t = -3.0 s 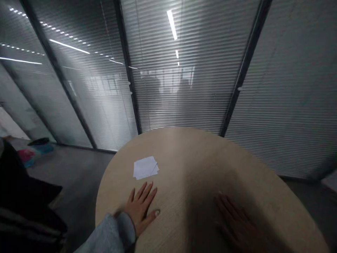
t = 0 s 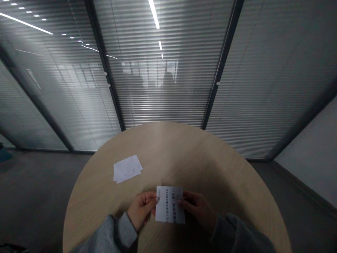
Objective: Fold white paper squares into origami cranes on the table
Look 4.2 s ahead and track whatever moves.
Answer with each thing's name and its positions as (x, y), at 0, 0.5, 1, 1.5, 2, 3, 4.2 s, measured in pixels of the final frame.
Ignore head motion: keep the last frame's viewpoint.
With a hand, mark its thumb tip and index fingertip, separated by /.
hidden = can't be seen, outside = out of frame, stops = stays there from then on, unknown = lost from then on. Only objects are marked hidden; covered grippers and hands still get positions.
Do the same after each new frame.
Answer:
left hand: (163, 198)/(164, 203) (164, 200)/(165, 202) (163, 198)/(166, 199) (164, 198)/(170, 206) (171, 206)/(174, 212) (172, 206)/(173, 215) (171, 204)/(173, 212)
right hand: (178, 200)/(172, 198) (178, 199)/(173, 200) (175, 220)/(176, 186) (178, 201)/(180, 196) (179, 197)/(181, 200) (178, 197)/(182, 201) (177, 200)/(177, 200)

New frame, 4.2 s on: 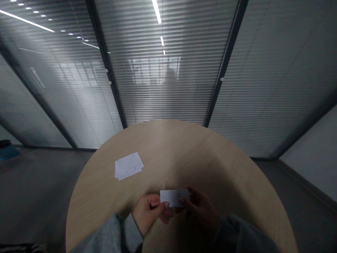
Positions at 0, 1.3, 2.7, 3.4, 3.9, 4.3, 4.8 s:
white paper square with printed text: (175, 198) (173, 193) (172, 190) (182, 199) (172, 188) (174, 189) (174, 194)
left hand: (172, 202)/(174, 210) (172, 198)/(169, 204) (168, 194)/(163, 202) (176, 204)/(172, 214) (168, 193)/(164, 202) (165, 190)/(165, 198) (165, 191)/(167, 194)
right hand: (179, 199)/(178, 198) (179, 196)/(177, 201) (182, 194)/(178, 202) (174, 206)/(176, 213) (181, 194)/(181, 201) (184, 191)/(180, 195) (184, 192)/(178, 195)

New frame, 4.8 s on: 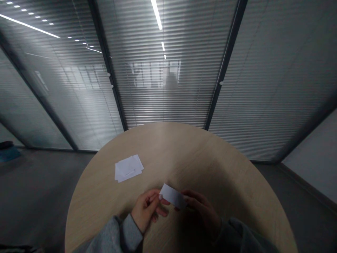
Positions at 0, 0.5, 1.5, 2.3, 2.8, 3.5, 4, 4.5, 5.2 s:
white paper square with printed text: (173, 196) (172, 199) (174, 207) (176, 204) (176, 202) (177, 205) (179, 201) (177, 202) (177, 203)
left hand: (164, 193)/(166, 197) (164, 192)/(165, 195) (173, 214)/(173, 188) (168, 203)/(168, 193) (167, 199)/(169, 197) (168, 201)/(172, 203) (171, 211)/(177, 207) (172, 202)/(171, 211) (172, 203)/(171, 212)
right hand: (183, 195)/(177, 197) (182, 195)/(176, 199) (174, 209)/(175, 204) (180, 198)/(176, 197) (183, 196)/(176, 194) (179, 217)/(179, 209) (180, 199)/(182, 201) (181, 204)/(184, 201) (180, 203)/(177, 183)

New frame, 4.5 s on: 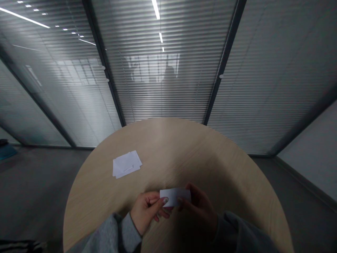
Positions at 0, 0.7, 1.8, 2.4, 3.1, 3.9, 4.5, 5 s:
left hand: (170, 197)/(169, 205) (170, 197)/(169, 206) (168, 197)/(168, 207) (172, 199)/(170, 204) (175, 203)/(174, 212) (174, 203)/(172, 212) (176, 203)/(173, 210) (173, 201)/(170, 207)
right hand: (178, 198)/(182, 195) (177, 197)/(175, 178) (178, 197)/(174, 177) (177, 196)/(173, 177) (177, 198)/(172, 178) (174, 204)/(174, 186) (174, 204)/(179, 188) (175, 201)/(178, 185)

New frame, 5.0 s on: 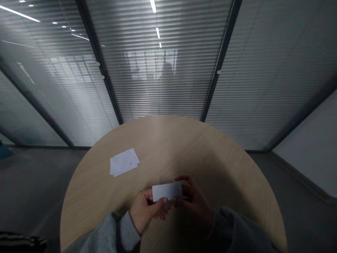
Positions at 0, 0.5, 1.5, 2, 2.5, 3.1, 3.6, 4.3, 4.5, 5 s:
white paper square with printed text: (167, 191) (167, 190) (168, 187) (173, 191) (170, 185) (170, 193) (170, 201) (171, 206) stops
left hand: (170, 198)/(167, 203) (169, 196)/(167, 203) (165, 191)/(167, 200) (168, 196)/(171, 205) (161, 187)/(166, 192) (166, 198)/(167, 202) (164, 200)/(163, 209) (160, 203)/(165, 205) stops
right hand: (172, 198)/(175, 182) (173, 196)/(176, 185) (172, 193)/(169, 195) (169, 198)/(168, 199) (176, 188)/(173, 195) (173, 197)/(173, 199) (176, 202)/(175, 203) (174, 206)/(173, 206) stops

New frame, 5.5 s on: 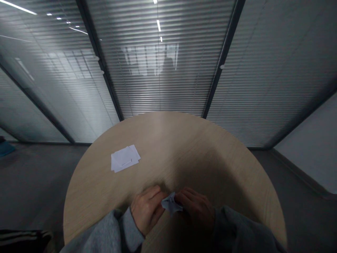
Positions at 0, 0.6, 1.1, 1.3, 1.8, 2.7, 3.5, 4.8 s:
white paper square with printed text: (172, 203) (168, 199) (167, 195) (167, 196) (169, 193) (172, 187) (171, 188) (173, 194)
left hand: (163, 203)/(167, 202) (163, 210)/(164, 209) (166, 204)/(169, 203) (168, 202)/(169, 210) (167, 191)/(164, 205) (172, 196)/(169, 202) (169, 194)/(168, 202) (173, 197)/(171, 207)
right hand: (173, 201)/(174, 206) (173, 198)/(173, 202) (171, 197)/(173, 199) (170, 199)/(174, 199) (174, 190)/(177, 189) (176, 182)/(175, 183) (171, 189)/(170, 191) (172, 188)/(176, 192)

